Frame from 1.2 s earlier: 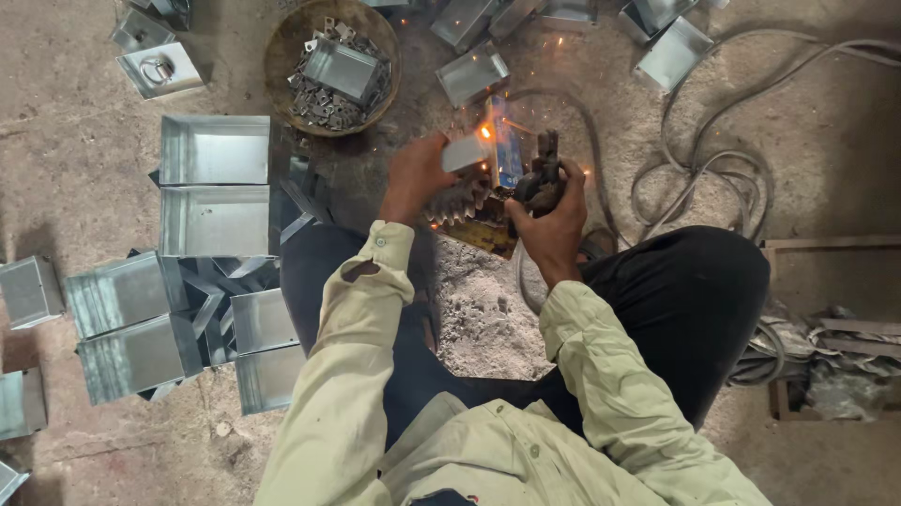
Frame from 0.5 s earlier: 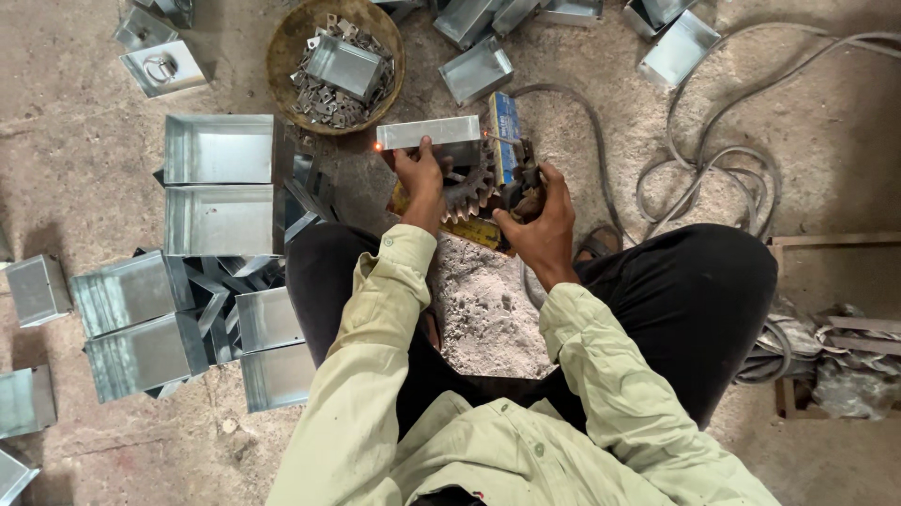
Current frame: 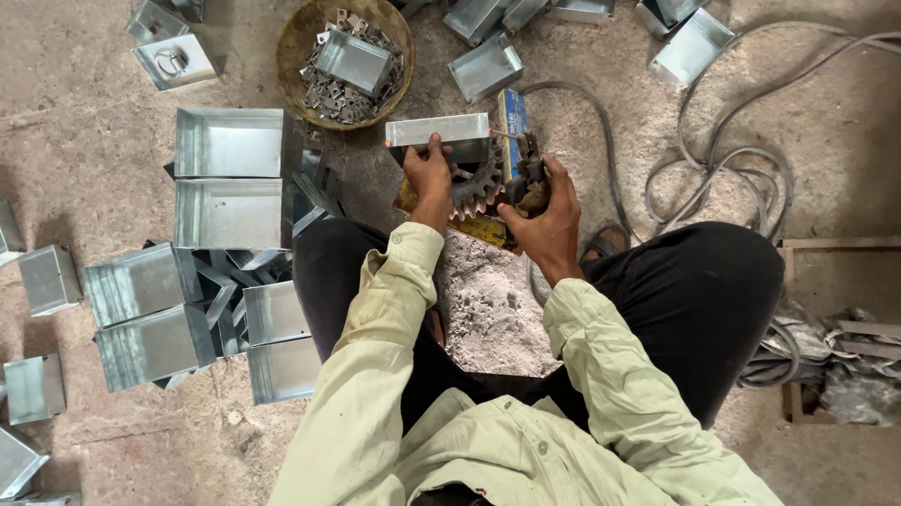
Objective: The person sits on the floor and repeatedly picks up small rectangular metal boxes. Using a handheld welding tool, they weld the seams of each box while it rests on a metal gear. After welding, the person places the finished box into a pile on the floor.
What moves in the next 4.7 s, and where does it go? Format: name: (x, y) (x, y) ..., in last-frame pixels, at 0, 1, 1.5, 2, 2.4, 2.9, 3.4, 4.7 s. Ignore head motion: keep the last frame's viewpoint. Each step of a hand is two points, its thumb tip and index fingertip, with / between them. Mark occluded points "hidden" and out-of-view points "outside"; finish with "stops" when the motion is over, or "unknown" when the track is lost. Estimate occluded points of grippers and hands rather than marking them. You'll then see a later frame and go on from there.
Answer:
rectangular sheet metal box: (438, 136) (438, 141) (445, 156) (452, 161) (448, 169) (448, 169) (448, 169) (443, 133)
left hand: (436, 134)/(437, 142) (437, 132)/(441, 133) (446, 156)/(453, 140) (441, 135)/(443, 107) (378, 109)/(377, 86) (355, 101)/(354, 87) (464, 155)/(435, 115) (438, 134)/(441, 137)
right hand: (501, 207)/(542, 158) (513, 199)/(562, 157) (515, 201)/(564, 160) (504, 208)/(545, 161) (503, 208)/(542, 161) (505, 205)/(542, 160) (515, 194)/(561, 153) (503, 215)/(542, 168)

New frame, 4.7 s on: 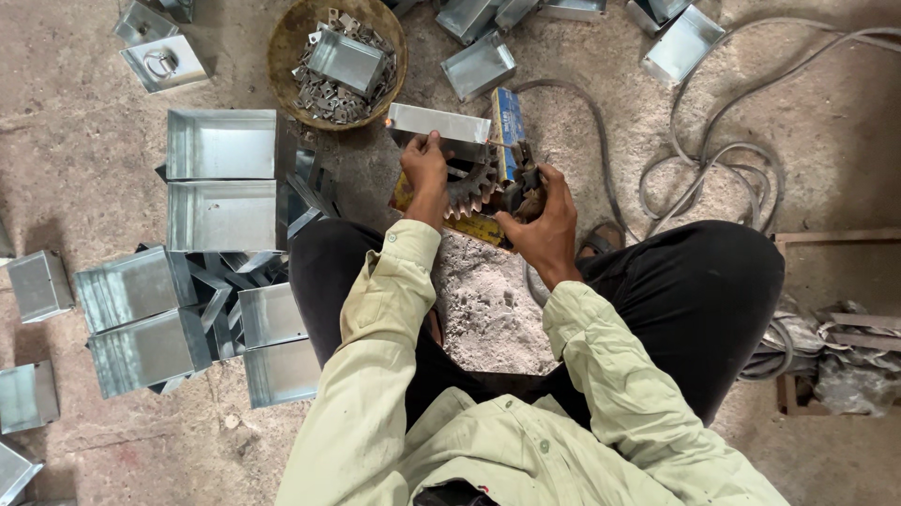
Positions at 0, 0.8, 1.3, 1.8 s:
rectangular sheet metal box: (439, 129) (438, 129) (438, 129) outside
black welding electrode holder: (528, 187) (534, 182) (538, 172) (544, 171)
left hand: (434, 131)/(437, 133) (438, 126)/(440, 133) (436, 124)/(430, 126) (138, 199)/(108, 182)
right hand: (500, 212)/(539, 165) (506, 202)/(545, 158) (505, 196)/(546, 155) (513, 194)/(556, 156)

